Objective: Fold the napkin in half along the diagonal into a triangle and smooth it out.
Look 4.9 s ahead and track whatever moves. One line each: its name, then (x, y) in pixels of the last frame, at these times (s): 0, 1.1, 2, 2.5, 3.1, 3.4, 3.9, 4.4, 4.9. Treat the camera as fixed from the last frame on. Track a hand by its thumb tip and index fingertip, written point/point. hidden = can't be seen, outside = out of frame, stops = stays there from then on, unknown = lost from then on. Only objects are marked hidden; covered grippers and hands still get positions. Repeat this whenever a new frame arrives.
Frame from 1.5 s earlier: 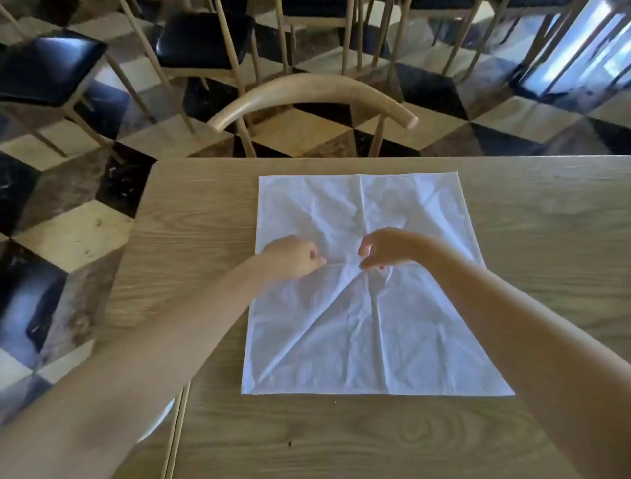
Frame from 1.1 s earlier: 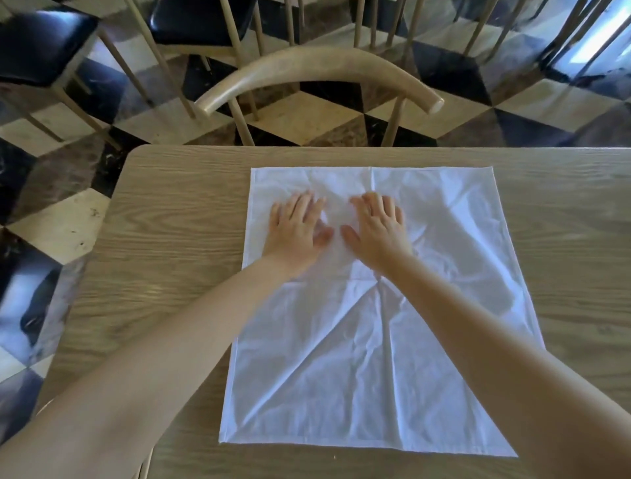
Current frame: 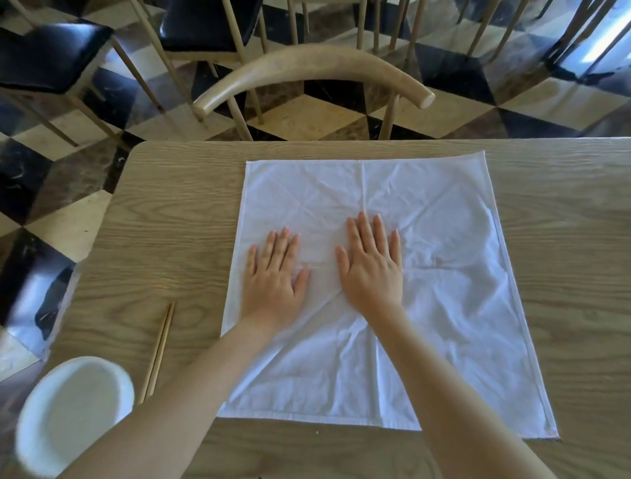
white cloth napkin: (373, 278) (373, 278) (370, 280) (359, 271) (323, 251) (313, 244) (314, 246) (313, 233) (309, 233)
left hand: (305, 268)/(293, 240) (287, 359)/(274, 311) (438, 424)/(438, 363) (397, 351)/(387, 367) (273, 247)/(276, 248) (252, 245)/(245, 230) (249, 268)/(239, 245) (236, 355)/(220, 325) (225, 402)/(210, 368)
right hand: (341, 248)/(354, 222) (385, 351)/(403, 308) (549, 417)/(513, 400) (430, 256)/(434, 247) (295, 160)/(297, 169) (271, 163)/(274, 171) (270, 163)/(275, 159) (246, 273)/(241, 274) (246, 265)/(243, 270)

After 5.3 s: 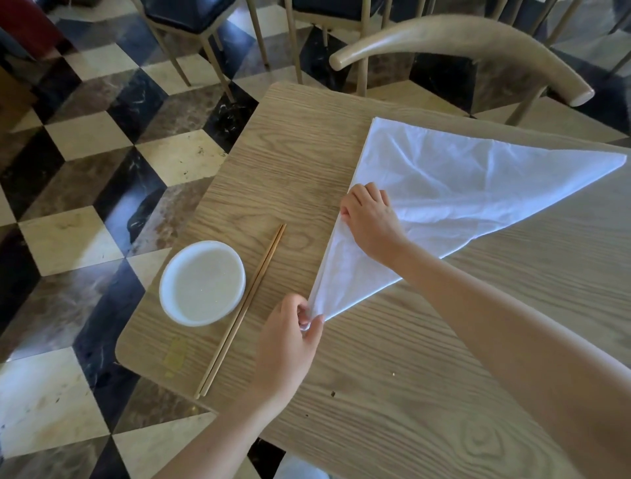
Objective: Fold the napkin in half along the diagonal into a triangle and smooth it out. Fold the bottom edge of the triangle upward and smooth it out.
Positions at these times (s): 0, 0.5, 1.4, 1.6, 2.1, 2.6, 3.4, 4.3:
white cloth napkin: (434, 195) (435, 192) (433, 192) (433, 192) (433, 192) (433, 192) (448, 183) (450, 181)
left hand: (318, 314)/(311, 310) (314, 302)/(313, 285) (366, 272)/(341, 237) (366, 272)/(340, 238) (372, 295)/(359, 253) (347, 313)/(337, 276) (346, 161)/(347, 159) (383, 135)/(367, 130)
right hand: (355, 211)/(351, 212) (352, 213)/(348, 212) (366, 155)/(377, 129) (366, 153)/(375, 125) (351, 168)/(357, 141) (426, 210)/(432, 180) (438, 239)/(437, 241) (448, 221)/(454, 224)

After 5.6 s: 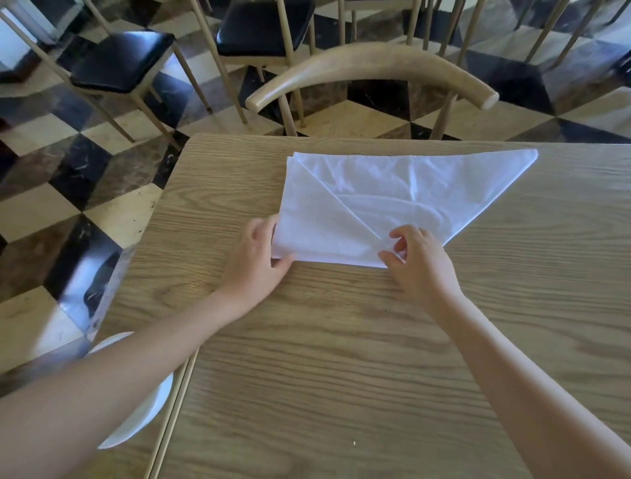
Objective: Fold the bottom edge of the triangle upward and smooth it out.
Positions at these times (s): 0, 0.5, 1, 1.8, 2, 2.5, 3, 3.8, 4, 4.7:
white cloth napkin: (385, 204) (384, 205) (384, 206) (384, 206) (384, 206) (383, 205) (384, 204) (382, 204) (384, 203) (386, 301)
left hand: (290, 252)/(279, 220) (284, 245)/(277, 230) (284, 250)/(278, 236) (314, 221)/(311, 192) (312, 200)/(309, 174) (296, 157)/(294, 161) (317, 173)/(322, 153) (297, 247)/(313, 241) (291, 250)/(307, 245) (281, 361)/(281, 328)
right hand: (382, 252)/(389, 237) (387, 253)/(387, 254) (397, 259)/(398, 255) (365, 285)/(370, 253) (364, 279)/(367, 251) (372, 255)/(368, 252) (360, 269)/(373, 241) (425, 281)/(405, 264) (426, 272)/(414, 274) (367, 396)/(370, 389)

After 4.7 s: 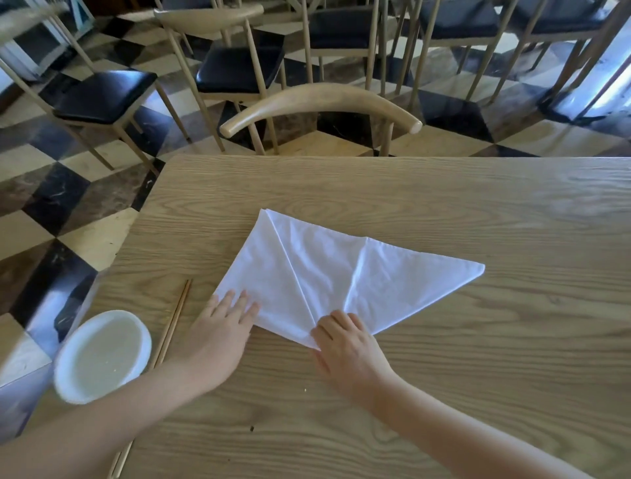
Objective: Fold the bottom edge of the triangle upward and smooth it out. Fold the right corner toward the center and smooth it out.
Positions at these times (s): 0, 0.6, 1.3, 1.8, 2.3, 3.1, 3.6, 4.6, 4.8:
white cloth napkin: (330, 278) (328, 278) (323, 280) (312, 274) (289, 272) (291, 282) (290, 273) stops
left hand: (245, 335)/(246, 307) (327, 363)/(316, 327) (318, 362)/(335, 354) (332, 344)/(336, 345) (330, 360)/(334, 340) (326, 369)/(334, 341) (337, 365)/(331, 323) stops
right hand: (315, 353)/(317, 347) (427, 298)/(419, 267) (480, 264)/(476, 263) (374, 203)/(367, 202) (288, 199)/(285, 202) (270, 207)/(270, 208) (298, 289)/(282, 269) (303, 253)/(289, 230) (299, 239)/(288, 216)

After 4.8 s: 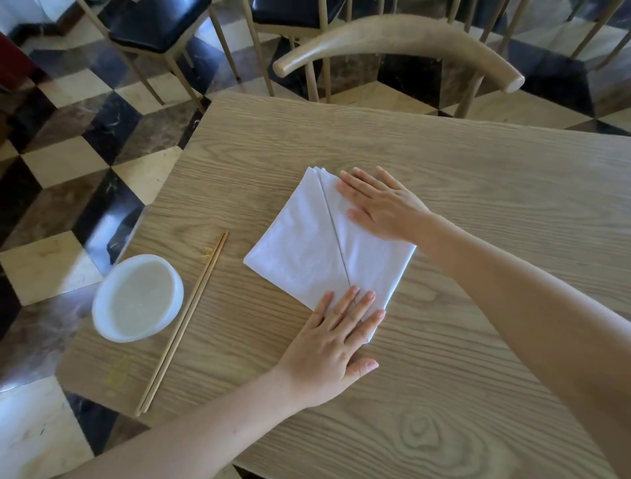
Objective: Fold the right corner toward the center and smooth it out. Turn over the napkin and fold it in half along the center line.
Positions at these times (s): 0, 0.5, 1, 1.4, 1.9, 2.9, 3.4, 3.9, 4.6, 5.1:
white cloth napkin: (332, 247) (332, 247) (338, 245) (338, 246) (336, 246) (354, 225) (361, 273) (358, 258) (366, 261) (369, 271)
left hand: (372, 357)/(375, 309) (345, 328)/(350, 317) (361, 329)/(365, 324) (366, 328)/(364, 325) (360, 318)/(363, 306) (307, 196)/(303, 204) (338, 212)/(336, 218) (291, 242)/(293, 223) (288, 261)/(292, 254) (277, 268)/(282, 266)
right hand: (350, 207)/(341, 178) (391, 328)/(380, 325) (380, 319)/(374, 324) (369, 323)/(373, 327) (373, 316)/(364, 317) (387, 146)/(379, 137) (381, 182)/(386, 200) (390, 212)/(397, 202) (447, 238)/(451, 241) (463, 257)/(456, 254)

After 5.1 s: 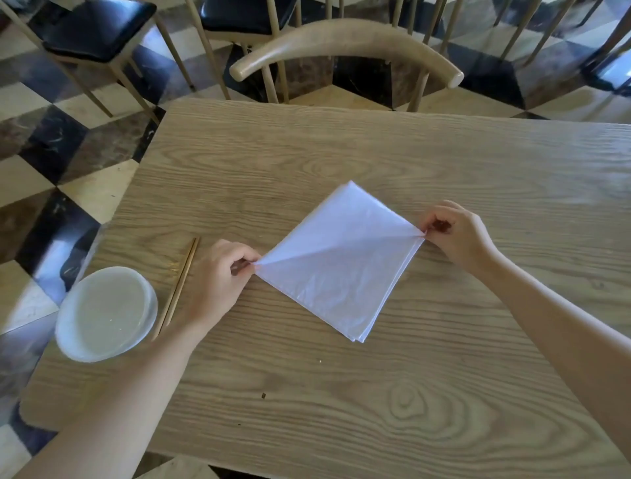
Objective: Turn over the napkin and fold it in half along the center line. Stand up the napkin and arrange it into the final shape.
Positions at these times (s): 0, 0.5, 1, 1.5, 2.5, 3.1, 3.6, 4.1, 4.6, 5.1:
white cloth napkin: (343, 259) (347, 277) stops
left hand: (252, 267)/(258, 264) (243, 268)/(258, 260) (283, 272)/(288, 238) (388, 360)/(364, 303) (350, 281)/(337, 250) (303, 259)/(289, 221) (343, 277)/(347, 251) (357, 279)/(359, 250) (352, 253)/(345, 253) (376, 246)/(370, 248)
right hand: (427, 238)/(420, 235) (434, 240)/(421, 240) (433, 239)/(415, 233) (385, 252)/(376, 224) (329, 316)/(341, 281) (338, 317)/(358, 278) (335, 340)/(358, 301) (337, 348)/(364, 314) (357, 333)/(362, 313) (348, 276)/(361, 241)

